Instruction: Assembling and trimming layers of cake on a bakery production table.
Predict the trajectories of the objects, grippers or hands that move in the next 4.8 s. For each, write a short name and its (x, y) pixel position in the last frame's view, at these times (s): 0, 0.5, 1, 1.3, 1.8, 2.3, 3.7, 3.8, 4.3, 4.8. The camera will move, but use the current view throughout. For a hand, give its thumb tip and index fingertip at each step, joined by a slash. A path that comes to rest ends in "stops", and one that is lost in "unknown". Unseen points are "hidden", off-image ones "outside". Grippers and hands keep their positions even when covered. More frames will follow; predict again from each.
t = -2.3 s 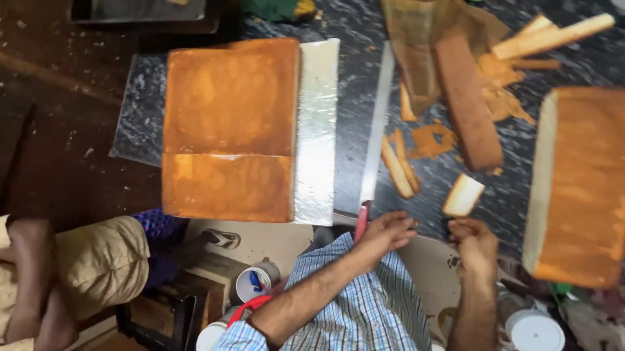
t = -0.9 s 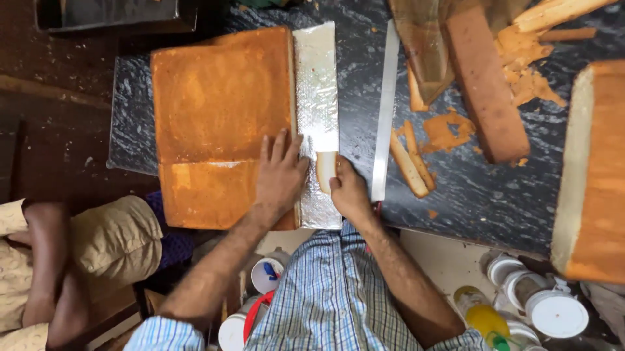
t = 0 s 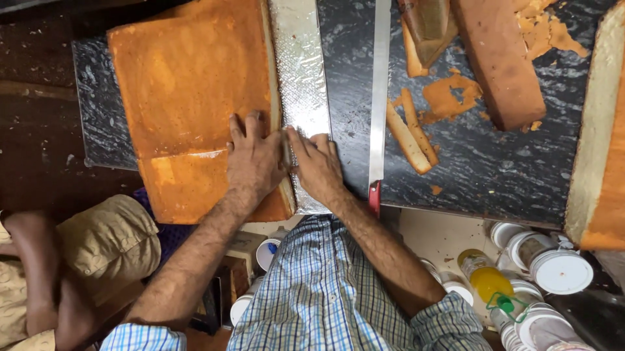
long rectangular sponge cake slab: (603, 146) (603, 146) (603, 146) (603, 146) (603, 146) (603, 146) outside (602, 147) outside (490, 98)
left hand: (284, 169)/(281, 134) (288, 160)/(271, 128) (285, 141)/(269, 106) (284, 77)/(258, 33) outside (247, 13)/outside (291, 180)/(285, 158) (320, 189)/(312, 163) (447, 175)/(425, 137) (282, 132)/(267, 106)
right hand: (299, 168)/(293, 126) (297, 160)/(317, 123) (281, 164)/(307, 120) (286, 134)/(303, 95) outside outside outside outside outside (544, 130)/(522, 112)

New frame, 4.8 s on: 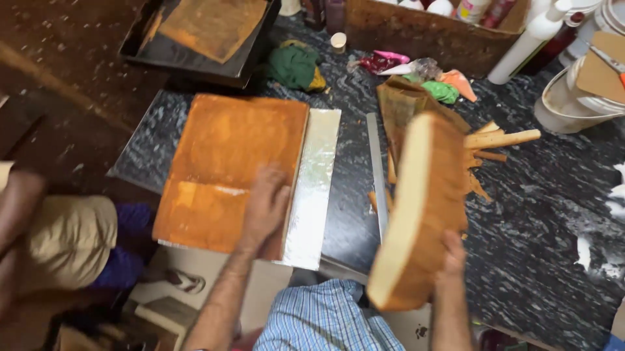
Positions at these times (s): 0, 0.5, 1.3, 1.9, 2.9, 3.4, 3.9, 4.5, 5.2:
long rectangular sponge cake slab: (420, 210) (314, 164) (316, 165) (342, 167) (350, 186) (352, 189) (351, 190) stops
long knife with red handle: (378, 185) (378, 185) (378, 185) (378, 185) (362, 284) (351, 205) (349, 220) (350, 236) (372, 234)
thin ragged cake crust slice: hidden hidden hidden hidden hidden hidden hidden (373, 199) (399, 204)
left hand: (286, 191)/(282, 174) (255, 159)/(244, 134) (332, 154)/(323, 124) (343, 166)/(329, 146) (357, 188)/(349, 175) (357, 192)/(349, 177) (358, 193)/(349, 176) (358, 193)/(352, 177) (363, 210)/(349, 191)
right hand: (448, 232)/(438, 221) (325, 177)/(338, 161) (325, 178)/(340, 168) (335, 183)/(376, 163) (363, 283)/(369, 283) (354, 276)/(362, 279) (354, 289)/(361, 294) (352, 280)/(357, 283) (367, 291)/(370, 298)

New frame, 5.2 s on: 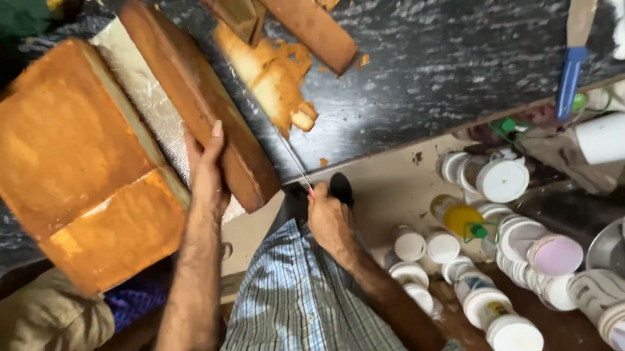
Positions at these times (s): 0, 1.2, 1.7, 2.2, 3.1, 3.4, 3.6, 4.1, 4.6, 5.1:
long rectangular sponge cake slab: (199, 107) (203, 92) (206, 89) (202, 92) (63, 80) (63, 81) (52, 74) (77, 106) stops
long knife with red handle: (278, 132) (250, 125) (273, 83) (257, 77) (226, 66) (226, 66) (226, 66) (271, 69) (227, 104) (184, 96)
thin ragged cake crust slice: (262, 78) (285, 57) stops
left hand: (214, 123)/(193, 107) (231, 128)/(210, 109) (258, 145)/(194, 116) (255, 175)/(216, 132) (91, 156)/(46, 142) (114, 98)/(66, 75) (159, 54)/(112, 22) (196, 97)/(150, 66) (199, 126)/(169, 95) (190, 130)/(167, 101)
right hand: (306, 196)/(316, 198) (295, 200)/(298, 192) (313, 146)/(322, 145) (235, 97)/(245, 40) (178, 86)/(185, 61) (180, 109)/(193, 67) (177, 113)/(187, 67) (325, 138)/(326, 106) (274, 178)/(280, 168) (241, 190)/(252, 184)

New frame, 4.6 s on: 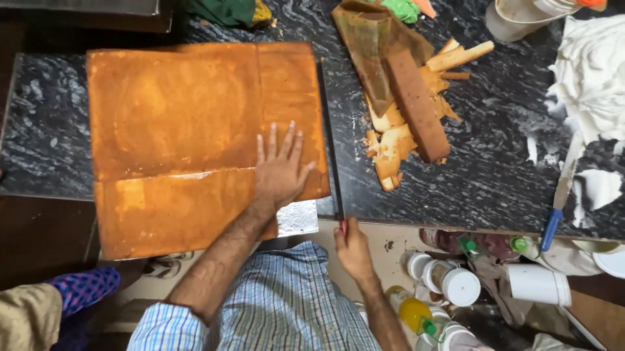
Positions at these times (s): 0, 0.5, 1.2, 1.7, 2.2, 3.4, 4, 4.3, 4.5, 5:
long knife with red handle: (332, 156) (307, 137) (299, 135) stops
left hand: (313, 164)/(300, 131) (299, 162)/(294, 134) stops
right hand: (338, 226)/(341, 219) (308, 224)/(316, 223) (306, 222)/(315, 225) (307, 222)/(317, 224) (307, 222)/(315, 225) (304, 218)/(313, 220) (306, 222)/(316, 222) (308, 219)/(317, 221) (309, 214)/(318, 216) (306, 219)/(316, 221)

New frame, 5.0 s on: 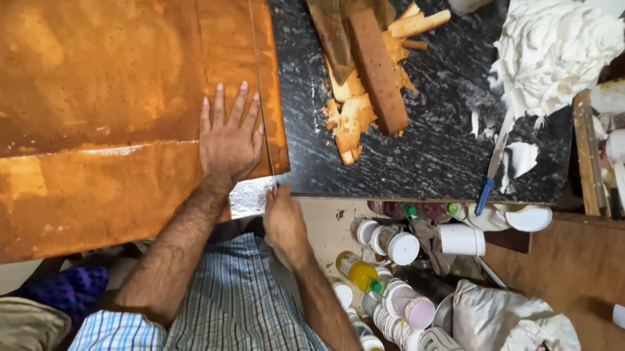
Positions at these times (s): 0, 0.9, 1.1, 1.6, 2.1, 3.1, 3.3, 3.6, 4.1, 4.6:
large sponge cake on foil board: (105, 117) (105, 117) (105, 117) (105, 117) (77, 77) (62, 97) (62, 97) (62, 97) (62, 97) (41, 96)
long rectangular sponge cake slab: (234, 78) (234, 78) (234, 78) (234, 78) (220, 57) (229, 59) (229, 59) (229, 59) (229, 59) (185, 68)
long knife with red handle: (261, 98) (270, 158) (304, 106) (309, 87) (270, 59) (270, 59) (270, 59) (270, 59) (270, 59) (263, 100)
long narrow sponge cake strip: hidden (277, 79) (303, 63) (327, 45) (327, 45) (321, 11) (319, 22) outside outside outside
left hand: (259, 127)/(256, 93) (262, 126)/(257, 93) (264, 118)/(260, 85) (115, 105)/(73, 65) outside (25, 43)/outside (180, 92)/(167, 47) unknown
right hand: (268, 193)/(279, 195) (275, 225)/(281, 226) (300, 190)/(308, 193) (286, 150)/(297, 134) (249, 77)/(269, 46) (314, 71)/(346, 41) (316, 68)/(346, 35) outside (378, 81)/(378, 76) (271, 207)/(269, 185)

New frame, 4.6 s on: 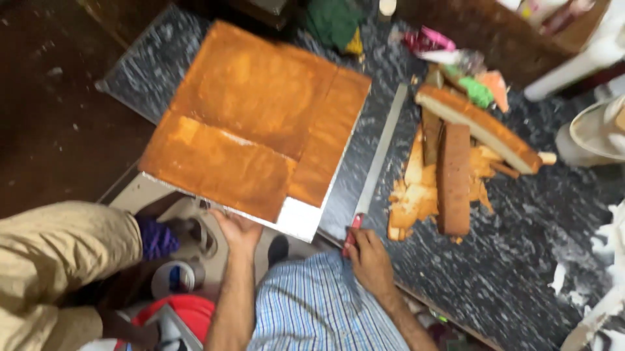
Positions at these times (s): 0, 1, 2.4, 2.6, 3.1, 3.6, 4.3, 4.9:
large sponge cake on foil board: (252, 127) (215, 117) (201, 104) (218, 103) (221, 109) (182, 103) (189, 105) (189, 105)
long rectangular sponge cake slab: (330, 137) (280, 156) (357, 226) (368, 226) (386, 226) (351, 220) (332, 210) (323, 206)
long knife with red handle: (377, 168) (466, 219) (429, 208) (429, 208) (429, 208) (429, 208) (430, 228) (427, 254)
left hand: (207, 209)/(236, 186) (145, 195)/(163, 195) (246, 183)/(234, 172) (152, 189)/(168, 186) (151, 184)/(179, 173) (142, 193)/(173, 178) (332, 239)/(327, 200) (365, 253)/(385, 211)
right hand: (349, 247)/(354, 230) (482, 263)/(489, 258) (415, 261)/(428, 258) (416, 259)/(422, 262) (418, 256)/(424, 251) (398, 242)/(410, 236) (453, 282)/(457, 279) (425, 330)/(430, 318)

